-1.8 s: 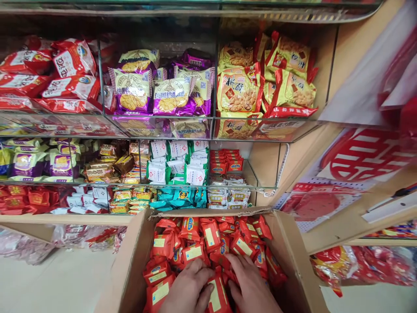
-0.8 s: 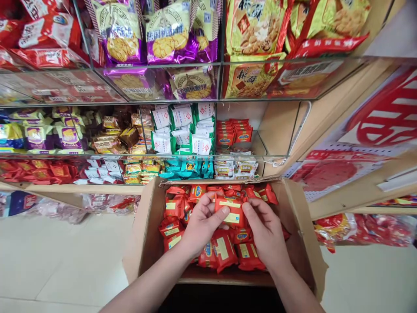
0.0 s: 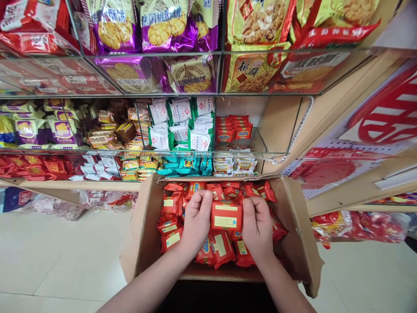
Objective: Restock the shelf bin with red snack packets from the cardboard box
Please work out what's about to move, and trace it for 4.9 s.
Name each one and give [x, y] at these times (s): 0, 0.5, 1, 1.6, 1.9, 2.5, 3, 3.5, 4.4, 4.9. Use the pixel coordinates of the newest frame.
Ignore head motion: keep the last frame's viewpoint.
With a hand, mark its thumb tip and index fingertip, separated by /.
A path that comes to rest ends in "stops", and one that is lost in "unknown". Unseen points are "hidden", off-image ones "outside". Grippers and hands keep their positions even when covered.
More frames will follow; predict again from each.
red snack packet: [226, 216] [226, 213] [217, 203] [217, 202] [250, 132] [252, 136] [247, 133] [248, 133] hidden hidden
left hand: [211, 193]/[215, 202] [207, 188]/[209, 200] [209, 196]/[212, 187] [210, 209]/[199, 187] [202, 211]/[194, 193] [205, 223]/[205, 211] [210, 225]/[211, 216] [211, 226]/[216, 222] [209, 233]/[219, 223] [208, 219]/[214, 208]
right hand: [248, 201]/[244, 208] [248, 204]/[245, 207] [215, 241]/[216, 245] [222, 213]/[219, 208] [254, 138]/[253, 135] [247, 139]/[249, 133] [239, 143]/[249, 127] [239, 142]/[250, 125] [242, 172]/[236, 171] [240, 210]/[245, 192]

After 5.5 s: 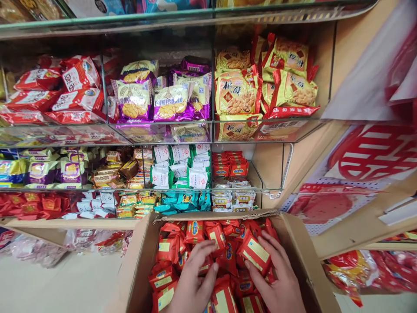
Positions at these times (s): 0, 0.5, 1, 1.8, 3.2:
red snack packet: [255, 253] [228, 254] [225, 270] [219, 272] [224, 255]
left hand: [216, 261]/[219, 245] [228, 254]/[222, 238] [217, 251]/[218, 249] [206, 249]/[202, 245] [221, 245]/[222, 226]
right hand: [252, 259]/[258, 236] [239, 251]/[239, 238] [243, 252]/[237, 253] [238, 251]/[231, 258] [249, 252]/[247, 240]

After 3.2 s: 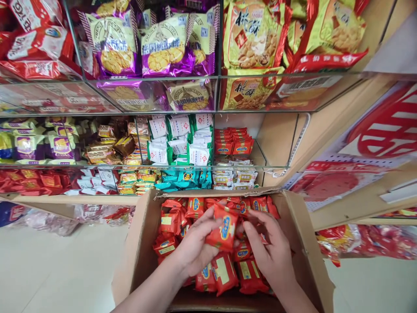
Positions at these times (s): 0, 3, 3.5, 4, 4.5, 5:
red snack packet: [223, 229] [254, 133] [253, 140] stops
right hand: [249, 226]/[247, 215] [258, 136]/[258, 136] [233, 218]/[229, 217] [223, 225]/[213, 205] [218, 218]/[206, 210] [225, 215]/[220, 205]

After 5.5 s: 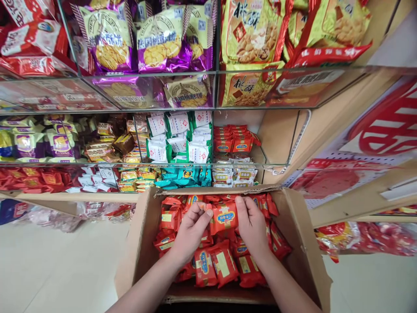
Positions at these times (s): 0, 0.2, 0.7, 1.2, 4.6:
red snack packet: [223, 217] [218, 225] [213, 228] [217, 228] [237, 148]
red snack packet: [204, 267] [204, 267] [204, 267] [204, 267] [201, 230]
left hand: [212, 210]/[209, 211] [204, 208]/[206, 216] [196, 207]/[197, 217] [201, 207]/[202, 217] [202, 226]/[198, 218]
right hand: [238, 200]/[237, 211] [232, 205]/[233, 219] [230, 208]/[225, 216] [234, 205]/[230, 218] [247, 156]/[246, 155]

